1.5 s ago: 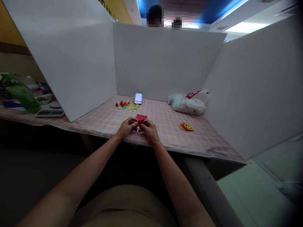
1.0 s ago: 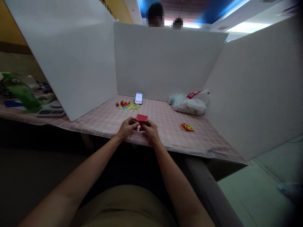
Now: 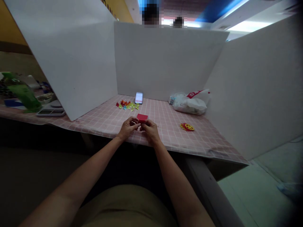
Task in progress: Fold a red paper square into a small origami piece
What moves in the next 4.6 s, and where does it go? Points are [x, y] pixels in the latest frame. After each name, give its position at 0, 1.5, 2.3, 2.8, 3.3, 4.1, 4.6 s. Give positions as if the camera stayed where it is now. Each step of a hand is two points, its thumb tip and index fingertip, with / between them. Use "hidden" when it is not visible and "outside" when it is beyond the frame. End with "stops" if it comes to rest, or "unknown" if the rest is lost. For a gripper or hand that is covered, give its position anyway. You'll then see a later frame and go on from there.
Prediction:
folded red origami paper: [141, 123] [139, 123] [139, 122] [139, 124] [140, 124] [138, 126] [136, 128]
right hand: [141, 124]/[141, 123] [139, 124]/[141, 120] [140, 123]/[141, 124] [139, 125]/[140, 127] [139, 124]/[141, 127] [138, 126]/[138, 129] [137, 127]/[137, 130]

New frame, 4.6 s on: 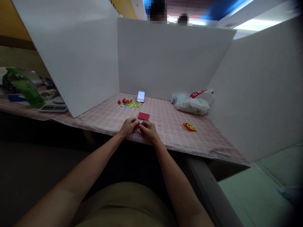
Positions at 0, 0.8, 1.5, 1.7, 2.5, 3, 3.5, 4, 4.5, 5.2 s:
right hand: [139, 126]/[139, 128] [140, 123]/[142, 127] [140, 123]/[142, 128] [141, 123]/[142, 128] [141, 122]/[142, 126] [146, 121]/[146, 125] [143, 122]/[145, 127] [142, 122]/[144, 126] [145, 118]/[144, 126] [140, 125]/[140, 127]

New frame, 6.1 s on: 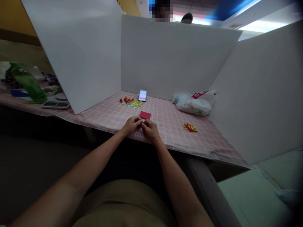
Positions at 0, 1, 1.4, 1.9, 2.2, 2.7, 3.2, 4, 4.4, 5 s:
right hand: [141, 124]/[141, 127] [144, 122]/[145, 120] [143, 122]/[144, 122] stops

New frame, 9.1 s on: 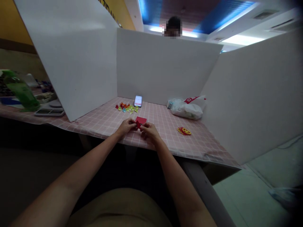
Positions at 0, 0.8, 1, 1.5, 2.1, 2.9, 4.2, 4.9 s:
left hand: [138, 125]/[136, 124] [138, 124]/[140, 124] [139, 125]/[141, 124] [139, 125]/[140, 123] [139, 126]/[139, 124] [139, 127]/[140, 125] [140, 127]/[140, 129] [139, 127]/[140, 128]

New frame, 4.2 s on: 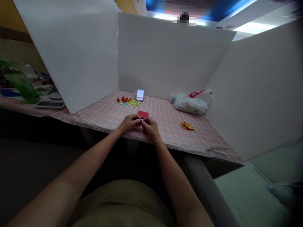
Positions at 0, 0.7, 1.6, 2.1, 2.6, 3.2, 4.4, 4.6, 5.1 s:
folded red origami paper: [140, 124] [140, 123] [140, 124] [141, 124] [141, 125] [142, 124] [142, 117] [141, 117] [141, 120]

